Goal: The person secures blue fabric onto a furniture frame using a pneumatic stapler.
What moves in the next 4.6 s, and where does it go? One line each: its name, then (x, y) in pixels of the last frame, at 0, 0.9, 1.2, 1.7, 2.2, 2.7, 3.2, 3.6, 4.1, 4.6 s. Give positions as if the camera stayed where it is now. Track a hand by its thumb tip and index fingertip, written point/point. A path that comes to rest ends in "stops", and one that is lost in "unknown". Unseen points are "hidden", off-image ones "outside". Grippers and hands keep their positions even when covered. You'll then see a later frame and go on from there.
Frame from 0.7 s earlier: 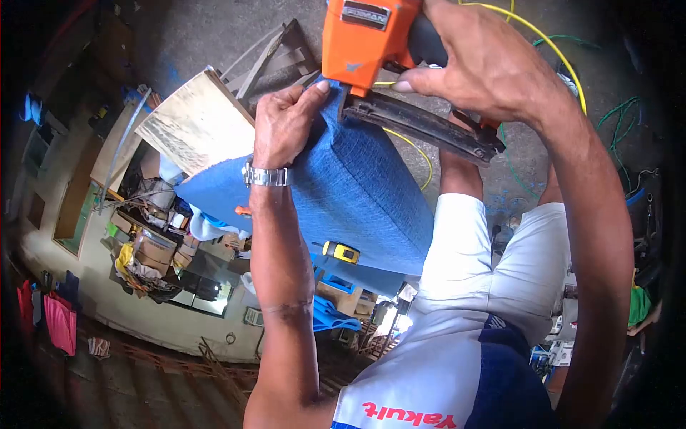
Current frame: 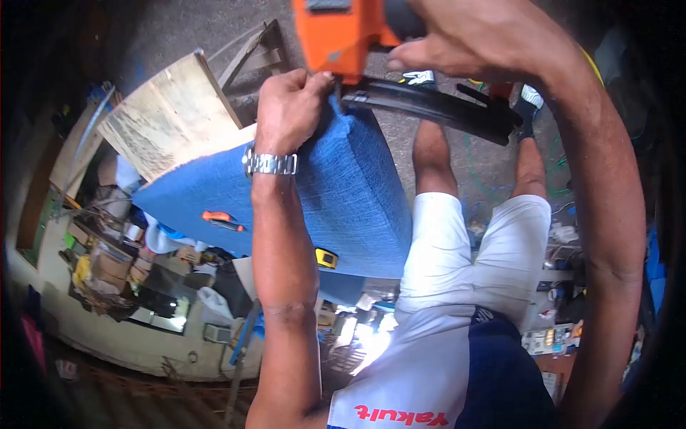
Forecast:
orange pneumatic stapler: (375, 54) (399, 46) (501, 51) (497, 59) (459, 41) (469, 42) (459, 47) (401, 36) (349, 32) (376, 16)
blue upholstery fabric: (327, 193) (312, 203) (328, 181) (339, 168) (336, 138) (336, 128) (337, 136) (333, 129) (312, 128) (334, 111)
left hand: (325, 73)/(320, 88) (320, 67)/(321, 86) (374, 32)/(345, 27) (387, 64)/(361, 81) (369, 65)/(351, 87) (329, 48)/(345, 51) (324, 103)/(333, 96) (312, 122)/(320, 105) (343, 159)/(315, 112) (298, 54)/(285, 69)
right hand: (419, 57)/(436, 19) (444, 58)/(479, 9) (508, 60)/(523, 25) (507, 65)/(523, 41) (468, 47)/(479, 22) (480, 51)/(495, 25) (463, 54)/(475, 22) (416, 48)/(413, 34) (357, 27)/(360, 41) (390, 28)/(396, 27)

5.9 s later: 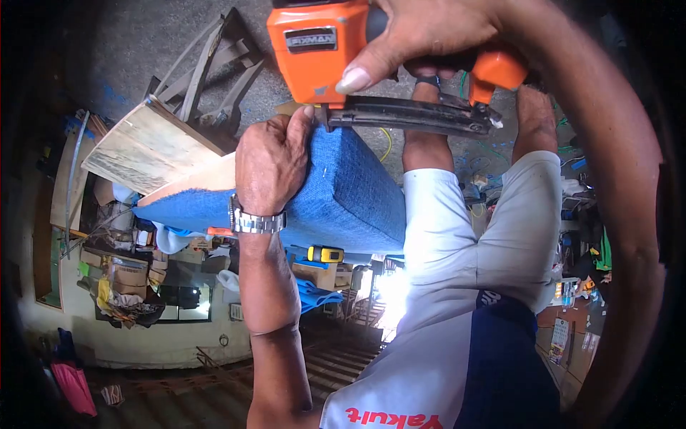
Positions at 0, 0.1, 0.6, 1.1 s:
orange pneumatic stapler: (354, 66) (352, 63) (432, 55) (341, 74)
right hand: (335, 114)/(409, 78) (346, 120)/(416, 74) (416, 26)/(442, 69) (318, 128)/(412, 87)

